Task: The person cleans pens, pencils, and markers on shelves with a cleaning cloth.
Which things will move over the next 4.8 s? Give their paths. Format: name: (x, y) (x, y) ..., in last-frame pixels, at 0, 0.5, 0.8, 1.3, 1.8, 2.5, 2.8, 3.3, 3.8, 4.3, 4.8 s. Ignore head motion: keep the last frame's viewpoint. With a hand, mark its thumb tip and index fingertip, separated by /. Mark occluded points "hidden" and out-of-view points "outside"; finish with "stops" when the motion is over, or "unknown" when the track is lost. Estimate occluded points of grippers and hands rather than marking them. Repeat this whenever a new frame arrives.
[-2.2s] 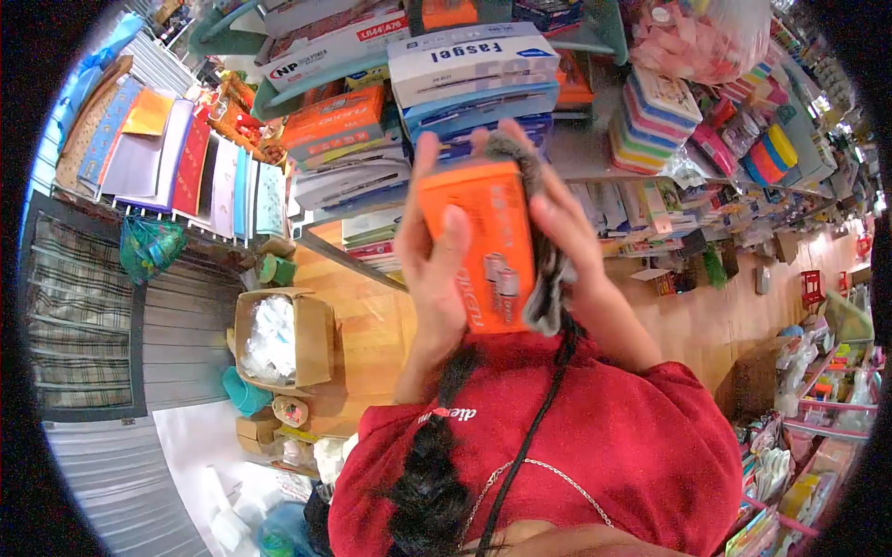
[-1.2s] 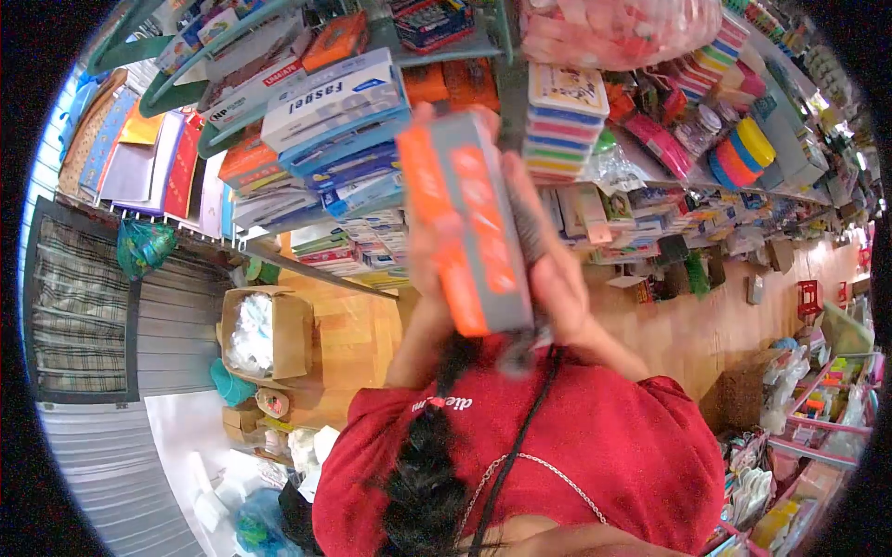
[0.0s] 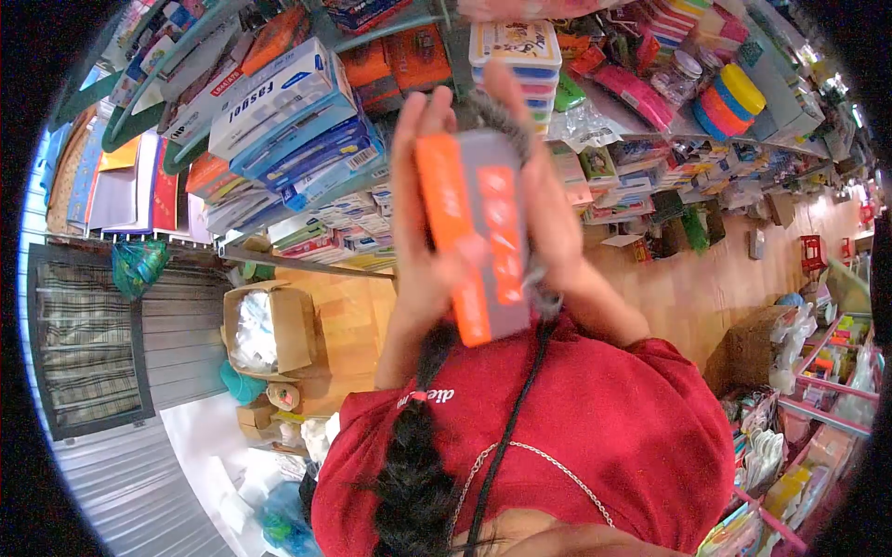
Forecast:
gray cleaning cloth: (519, 146) (529, 267) (516, 260) (493, 239) (498, 203) (509, 187) (441, 166) (386, 182) (302, 215) (257, 247) (240, 258)
orange Flexio battery box: (474, 234) (471, 189) (508, 167) (550, 165) (543, 186) (555, 181) (508, 217) (458, 232) (391, 246) (382, 232) (306, 255)
left hand: (486, 229)/(411, 104) (473, 150)/(427, 93) (420, 221)/(401, 116) (497, 225)/(455, 161) (533, 215)/(519, 111) (514, 252)/(532, 156) (478, 215)/(480, 116) (414, 235)/(405, 141) (307, 215)/(321, 168) (284, 258)/(258, 223) (272, 273)/(256, 206)
right hand: (532, 167)/(500, 79) (486, 171)/(453, 166) (564, 150)/(477, 129) (630, 173)/(548, 111) (529, 192)/(513, 163) (538, 189)/(513, 174) (503, 188)/(484, 162) (438, 213)/(423, 189) (364, 223)/(359, 213) (374, 189)/(340, 197) (321, 205)/(297, 230)

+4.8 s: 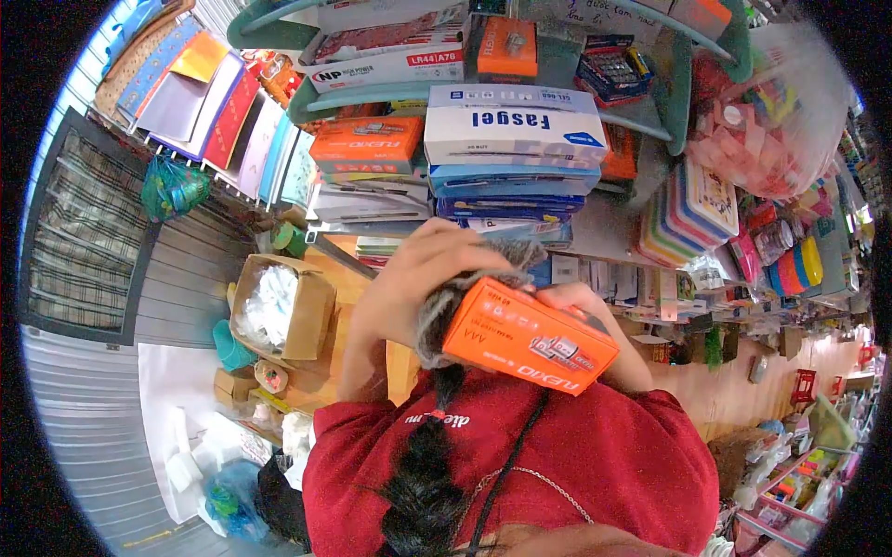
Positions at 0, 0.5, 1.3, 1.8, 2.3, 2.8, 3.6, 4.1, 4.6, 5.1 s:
gray cleaning cloth: (443, 309) (289, 222) (412, 159) (452, 163) (433, 166) (422, 170) (426, 210) (408, 227) (320, 231) (283, 234)
orange Flexio battery box: (530, 337) (366, 278) (474, 67) (526, 95) (530, 96) (537, 92) (637, 254) (609, 223) stops
left hand: (482, 342)/(504, 263) (299, 270)/(272, 240) (446, 97)/(401, 42) (491, 117)/(444, 59) (477, 128)/(441, 61) (468, 126)/(424, 45) (408, 189)/(395, 133) (377, 217)/(388, 183) (284, 232)/(309, 201) (246, 228)/(275, 200)
right hand: (549, 284)/(493, 289) (650, 210)/(507, 259) (706, 212)/(640, 188) (661, 191)/(660, 155) (563, 141)/(610, 73) (572, 144)/(622, 56) (633, 281)/(668, 254) (601, 252)/(642, 228) (717, 162)/(731, 127) outside

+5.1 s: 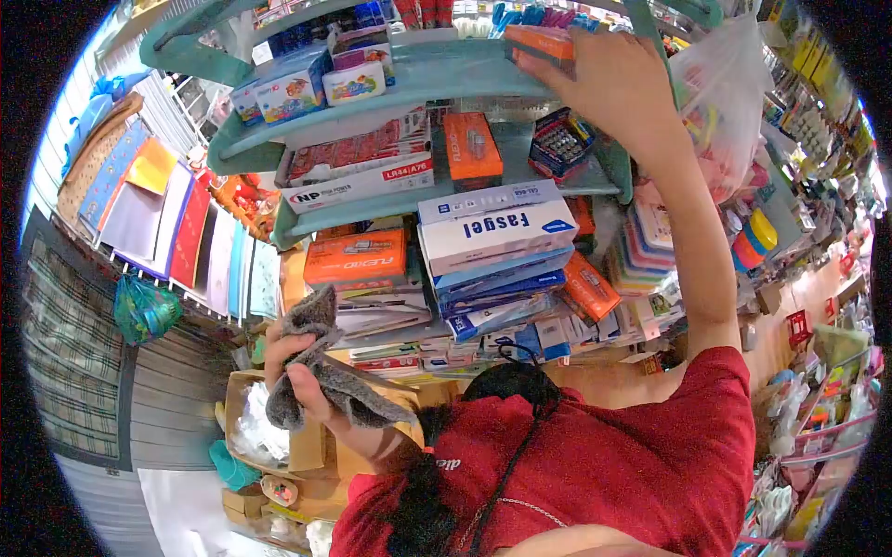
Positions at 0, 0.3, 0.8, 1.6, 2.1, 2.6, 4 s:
gray cleaning cloth: (323, 369) (350, 357) (376, 378) (565, 386) (687, 357) (671, 361) (673, 377)
orange Flexio battery box: (546, 49) (528, 42) (580, 114) (645, 256) (675, 365) (674, 354) (669, 382)
left hand: (288, 370)/(302, 337) (322, 353)/(337, 320) (342, 378)/(354, 340) (568, 400)/(552, 339) (702, 326)/(701, 282) (689, 349)/(665, 307) (691, 387)/(698, 338)
right hand: (539, 68)/(550, 43) (502, 58)/(548, 39) (505, 37)/(518, 34) (699, 254)/(660, 212) (690, 367)/(679, 318) (691, 370)/(680, 328) (683, 360)/(669, 369)

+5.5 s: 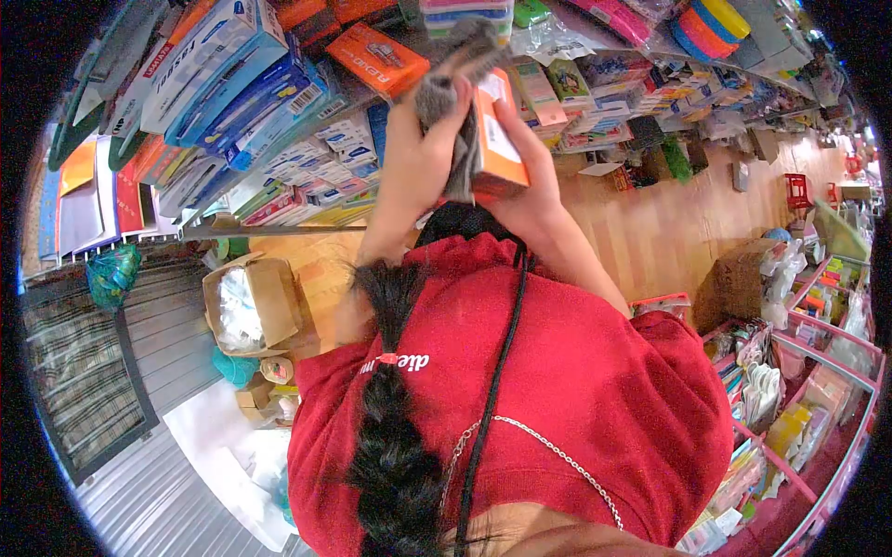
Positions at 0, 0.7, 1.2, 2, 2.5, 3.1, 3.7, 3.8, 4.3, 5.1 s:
gray cleaning cloth: (453, 104) (437, 151) (489, 166) (533, 117) (576, 149) (540, 146) (508, 117) (534, 139) (452, 84) (392, 122)
orange Flexio battery box: (495, 132) (475, 127) (480, 218) (555, 144) (538, 97) (523, 130) (502, 175) (507, 170) (529, 147) (515, 114)
left hand: (465, 84)/(466, 71) (422, 114)/(437, 93) (483, 136)/(509, 63) (531, 186)/(563, 119) (531, 216)/(615, 181) (511, 141)/(590, 110) (511, 96)/(547, 34) (531, 144)/(571, 91) (426, 48)/(424, 48) (354, 114)/(344, 97)
right hand: (513, 106)/(467, 103) (509, 118)/(457, 107) (527, 117)/(463, 127) (583, 92)/(544, 72) (591, 106)/(552, 80) (580, 110)/(532, 84) (558, 100)/(503, 85) (578, 105)/(531, 82) (562, 102)/(490, 98) (573, 84)/(494, 70)

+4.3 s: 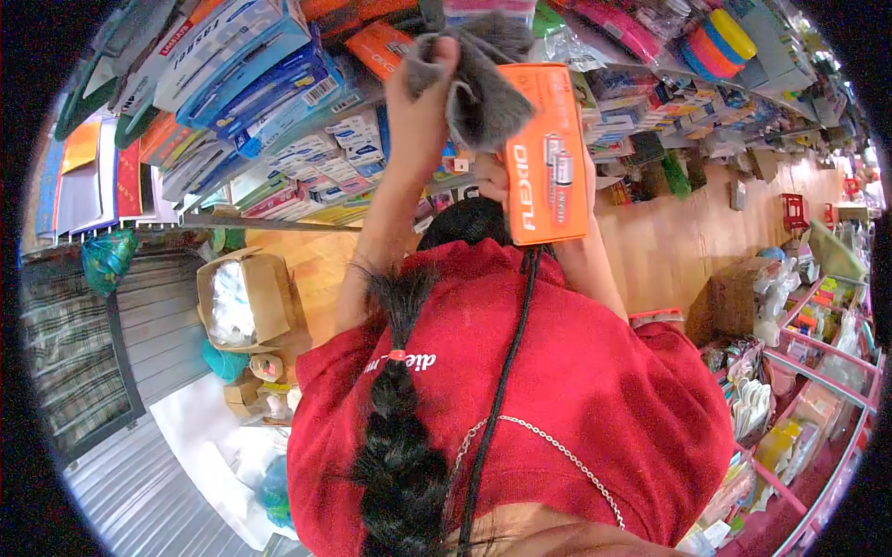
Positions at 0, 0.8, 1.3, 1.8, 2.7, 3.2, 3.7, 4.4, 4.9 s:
gray cleaning cloth: (474, 86) (412, 118) (489, 119) (476, 105) (426, 113) (398, 110) (365, 144) (278, 174) (271, 172)
orange Flexio battery box: (544, 153) (533, 122) (527, 152) (525, 143) (491, 172) (476, 164) (469, 179) (414, 61) (412, 55)
left hand: (453, 48)/(448, 49) (377, 106)/(366, 89) (505, 90)/(498, 22) (503, 120)/(499, 41) (432, 101)/(432, 43) (389, 111)/(398, 58) (360, 115)/(364, 97) (265, 160)/(269, 146) (263, 155)/(269, 142)
right hand: (577, 111)/(510, 103) (589, 95)/(514, 76) (544, 110)/(505, 102) (524, 101)/(494, 84) (474, 109)/(449, 102) (468, 106)/(440, 114) (424, 118)/(404, 137) (356, 34)/(397, 27) (371, 31)/(384, 20)

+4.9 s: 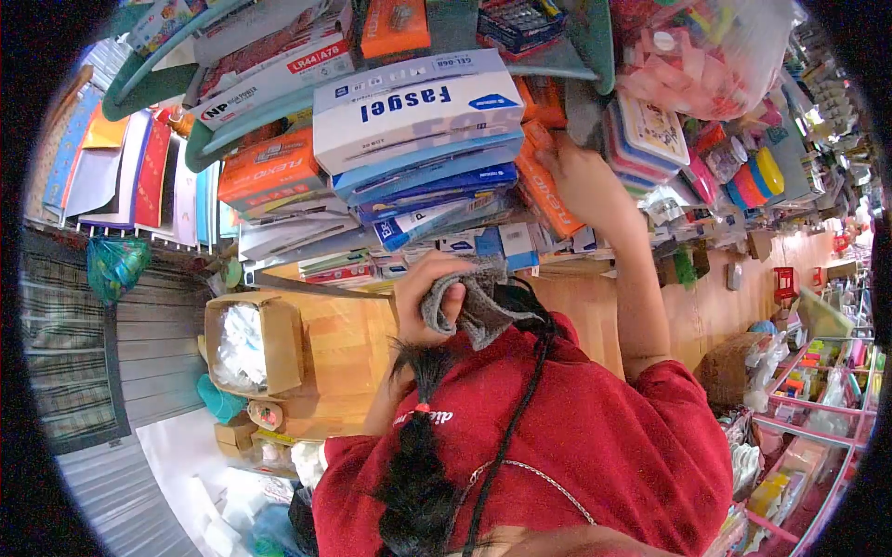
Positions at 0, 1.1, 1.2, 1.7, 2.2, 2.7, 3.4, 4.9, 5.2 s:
gray cleaning cloth: (474, 301) (534, 285) (550, 270) (691, 228) (722, 255) (711, 247) (668, 297) (625, 335) (670, 294)
orange Flexio battery box: (548, 178) (546, 165) (573, 178) (592, 190) stops
orange Flexio battery box: hidden hidden hidden outside outside hidden (570, 272) (638, 315) (642, 338)
left hand: (465, 281)/(467, 264) (528, 271)/(517, 238) (559, 288)/(508, 212) (729, 191)/(727, 114) outside unknown
right hand: (548, 160)/(554, 149) (571, 197)/(574, 146) (613, 209)/(633, 147) (721, 242)/(718, 216) (745, 263)/(742, 244) (735, 254)/(733, 236) (686, 309)/(685, 286) (609, 348)/(622, 338) (659, 298)/(672, 288)

